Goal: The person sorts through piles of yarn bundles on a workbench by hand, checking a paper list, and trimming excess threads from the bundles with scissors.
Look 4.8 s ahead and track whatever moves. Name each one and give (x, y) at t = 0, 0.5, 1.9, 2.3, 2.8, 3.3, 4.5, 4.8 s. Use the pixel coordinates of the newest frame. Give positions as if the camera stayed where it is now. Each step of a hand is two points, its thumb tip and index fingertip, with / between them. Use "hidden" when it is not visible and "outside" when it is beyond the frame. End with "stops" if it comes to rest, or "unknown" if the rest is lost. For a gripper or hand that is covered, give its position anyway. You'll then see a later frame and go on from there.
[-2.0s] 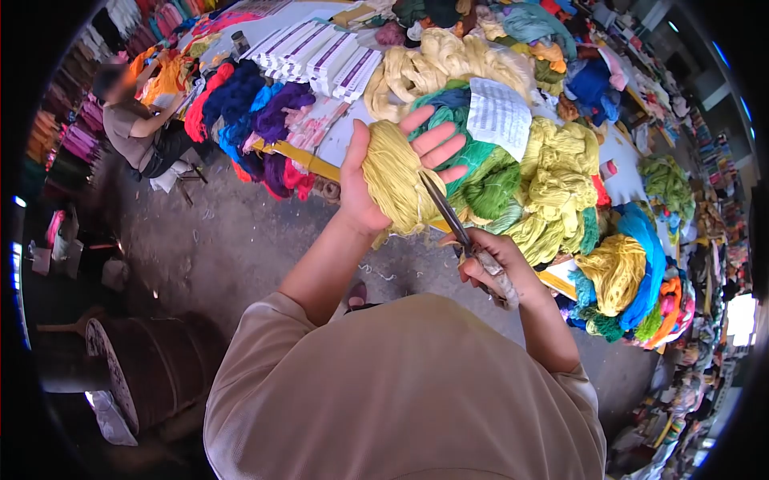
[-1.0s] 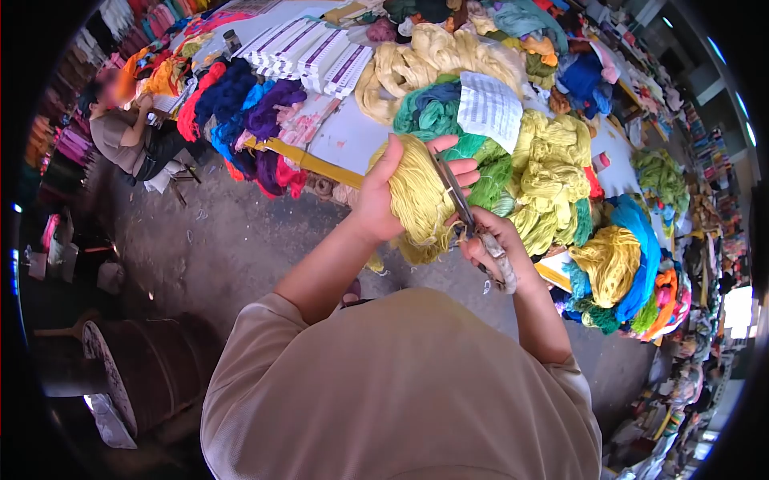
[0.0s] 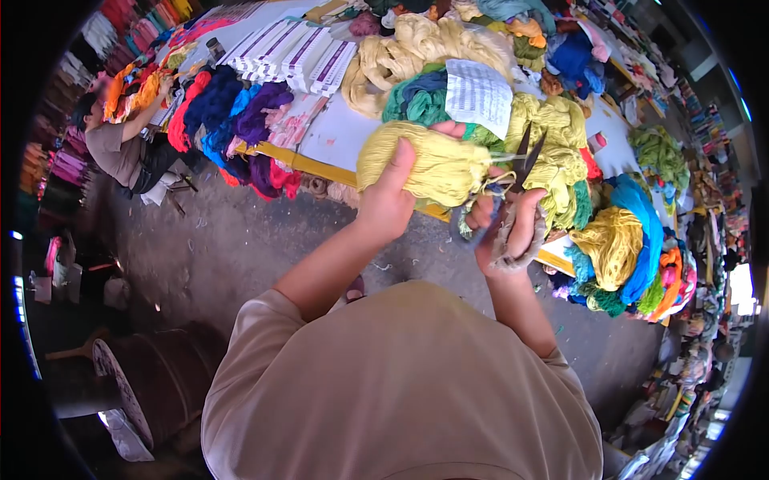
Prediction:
large scissors with wrapped handle: (513, 196) (487, 196) (434, 210) (435, 210) (410, 201) (365, 184) (553, 200) (552, 204)
thin yellow yarn skein: (427, 166) (420, 176) (339, 162) (339, 158) (313, 151) (307, 164) (372, 168) (383, 169)
pile of green yarn bundles: (421, 102) (421, 102) (421, 102) (421, 102) (421, 102) (421, 102) (460, 159) (463, 168)
left hand: (395, 134)/(449, 125) (477, 206)/(480, 156) (401, 201)/(414, 149) (393, 204)/(406, 155) (367, 195)/(380, 147) (348, 206)/(369, 170) (411, 140)/(401, 135) (423, 151)/(414, 150)
right hand: (546, 189)/(493, 170) (448, 234)/(488, 150) (423, 233)/(418, 215) (426, 227)/(417, 212) (398, 219)/(396, 206) (354, 198)/(355, 190) (550, 203)/(561, 195) (551, 204)/(561, 195)

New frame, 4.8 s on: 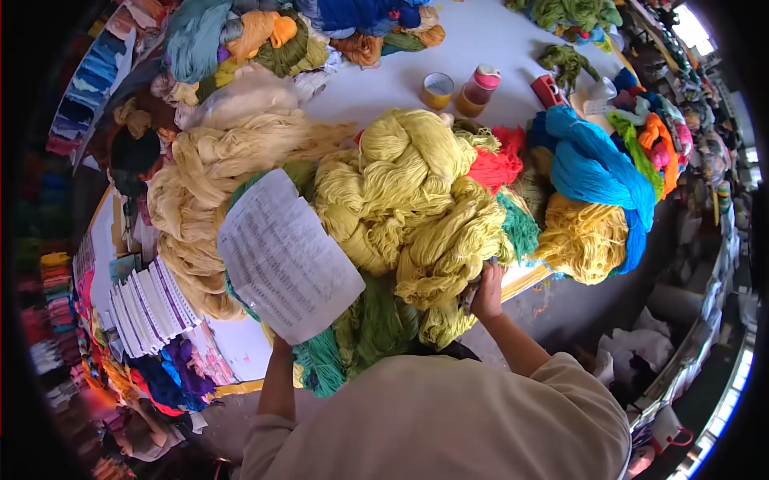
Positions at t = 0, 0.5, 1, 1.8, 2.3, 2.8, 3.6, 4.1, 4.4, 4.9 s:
large scissors with wrapped handle: (473, 286) (472, 274) (487, 259) (500, 322) (499, 371) (493, 335) (475, 247) (588, 299) (506, 363) (614, 383)
thin yellow yarn skein: (297, 371) (309, 371) (291, 309) (217, 372) (251, 357) stops
thick yellow yarn skein: (454, 246) (457, 220) (458, 222) (458, 222) (458, 222) (455, 218) (452, 212) (521, 296) (474, 283) (517, 338)
cream yarn bundle: (216, 186) (216, 186) (216, 186) (216, 186) (216, 207) (229, 163) (202, 186) stops
pile of green yarn bundles: (348, 330) (359, 314) (361, 303) (338, 291) stops
left hand: (305, 320)/(299, 313) (323, 297)/(322, 291) (306, 295)/(308, 299) (215, 337)/(237, 331) (220, 291)/(205, 292) (208, 212)/(207, 210) (263, 362)/(241, 352) (508, 383)/(464, 319) (445, 312)/(418, 293) (465, 437)/(465, 402)
right hand: (472, 282)/(479, 260) (479, 256)/(485, 239) (489, 249)/(504, 230) (513, 310)/(515, 291) (508, 367)/(512, 353) (483, 398)/(494, 388) (479, 244)/(476, 224) (555, 332)/(578, 263) (487, 376)/(493, 339) (563, 398)/(602, 336)

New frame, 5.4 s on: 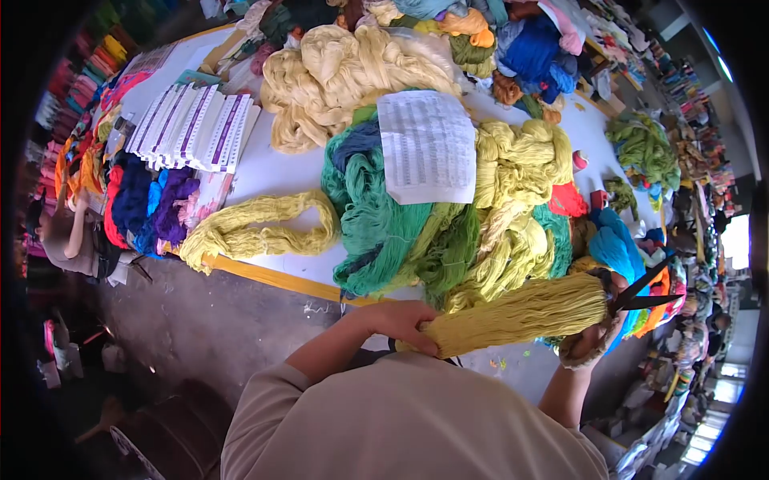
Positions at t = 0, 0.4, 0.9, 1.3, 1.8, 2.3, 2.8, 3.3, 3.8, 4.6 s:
large scissors with wrapped handle: (618, 305) (603, 281) (569, 324) (511, 386) (490, 397) (482, 400) (477, 398) (478, 369) (534, 261) (508, 252)
thin yellow yarn skein: (260, 228) (260, 228) (260, 228) (262, 227) (262, 239) (260, 241) stops
thick yellow yarn skein: (517, 316) (503, 300) (498, 314) (468, 349) (450, 361) (445, 361) (437, 360) (433, 338) (505, 264) (492, 266)
left hand: (433, 352)/(437, 338) (421, 329)/(430, 317) (320, 235)/(308, 227) (336, 241)/(322, 229) (324, 280)/(312, 261) (318, 289)/(306, 274) (311, 294)/(309, 281) (335, 266)/(326, 257) (334, 230)/(331, 233) (334, 227)/(328, 232)
right hand: (607, 305)/(617, 276) (599, 287)/(602, 259) (546, 331)/(568, 305) (485, 397)/(508, 371) (460, 414)/(486, 388) (457, 414)/(481, 388) (442, 418)/(470, 390) (449, 384)/(472, 350) (523, 258)/(534, 241) (508, 258)/(513, 242)

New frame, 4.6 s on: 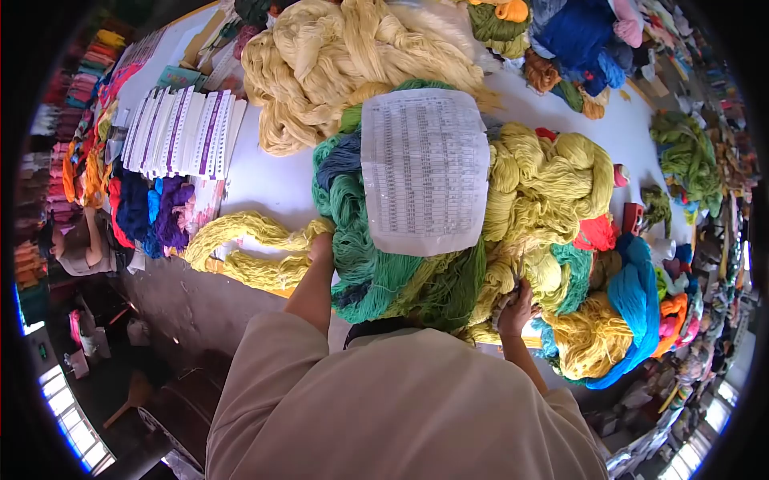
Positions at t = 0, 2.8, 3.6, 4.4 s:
large scissors with wrapped handle: (515, 288) (514, 288) (522, 319) (426, 439)
thin yellow yarn skein: (255, 250) hidden (254, 250) (271, 268)
thick yellow yarn skein: (499, 288) (489, 285) (479, 313) (421, 398)
right hand: (514, 294)/(523, 277) (510, 297)/(524, 279) (512, 323)/(531, 313) (413, 433)/(436, 433)

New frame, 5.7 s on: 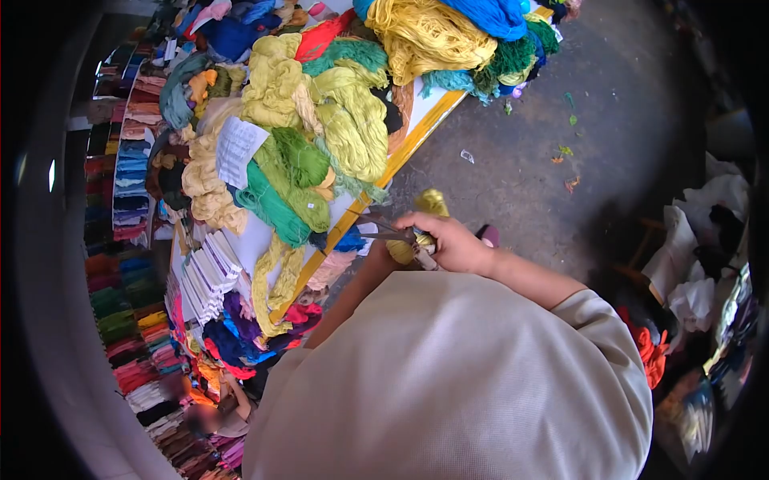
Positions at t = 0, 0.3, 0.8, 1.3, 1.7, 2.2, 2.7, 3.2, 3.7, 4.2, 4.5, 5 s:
large scissors with wrapped handle: (408, 236) (404, 236) (388, 233) (366, 164) (364, 148) (370, 89) (383, 88) (392, 86) (398, 96) (392, 105) (405, 123) (413, 132)
thick yellow yarn skein: (408, 238) (394, 251) (367, 251) (222, 201) (268, 172) stops
twisted yellow-green yarn bundle: (274, 78) (274, 78) (274, 78) (274, 78) (274, 78) (275, 62) (185, 85) (218, 62) (260, 69) stops
left hand: (414, 239)/(415, 221) (408, 260)/(404, 239) (346, 270)/(336, 240) (167, 213)/(163, 200) (216, 140)/(202, 142) (276, 80)/(257, 59) (155, 94)/(147, 94) (194, 65)/(180, 67) (262, 74)/(253, 78) (303, 57)/(294, 49) (302, 60)/(293, 54) (301, 67)/(292, 64)
right hand: (415, 255)/(398, 228) (410, 259)/(395, 228) (379, 247)/(368, 215) (355, 178)/(356, 156) (352, 168)/(358, 146) (359, 105)/(364, 88) (373, 101)/(380, 88) (382, 99)/(391, 87) (385, 104)/(398, 93) (378, 112)/(396, 104) (392, 130)/(410, 120) (401, 138)/(419, 126)

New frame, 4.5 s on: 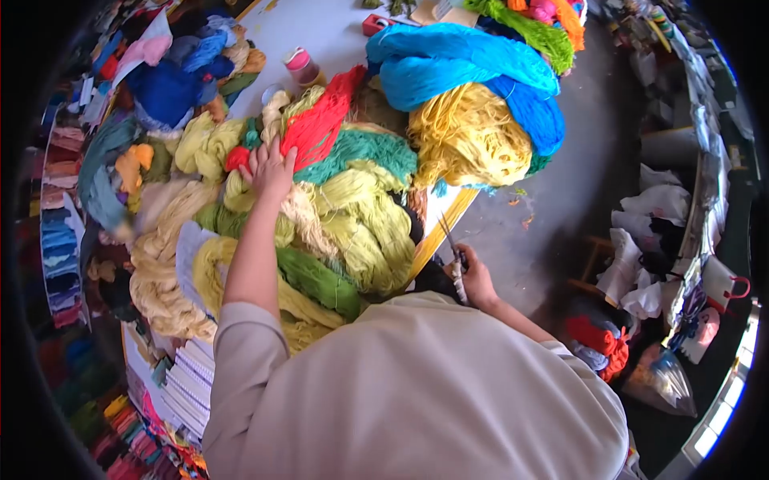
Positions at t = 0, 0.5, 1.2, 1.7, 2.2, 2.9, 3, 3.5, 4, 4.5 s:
large scissors with wrapped handle: (457, 257) (466, 267) (447, 239) (422, 249) (415, 270) (438, 296) (449, 296) (502, 327) (523, 381) (514, 361)
thin yellow yarn skein: (290, 386) (290, 386) (290, 386) (290, 386) (278, 398) (279, 392) (279, 394) (298, 391) stops
pale lime yarn bundle: (364, 222) (364, 222) (364, 222) (364, 222) (364, 222) (364, 222) (364, 222) (364, 222) (365, 220) (339, 193)
left hand: (295, 151)/(275, 137) (299, 166)/(277, 154) (262, 272)/(227, 265) (271, 358)/(241, 365) (321, 366)/(289, 362) (307, 366)/(294, 358) (307, 367)/(292, 358) (330, 370)/(322, 362) (392, 278)/(395, 261) (338, 204)/(288, 184)
right hand: (447, 268)/(457, 249) (457, 277)/(468, 257) (442, 256)/(444, 237) (425, 268)/(422, 249) (421, 291)/(417, 269) (438, 314)/(438, 297) (446, 312)/(447, 296) (495, 337)/(502, 323) (514, 385)/(522, 379) (505, 365)/(514, 358)

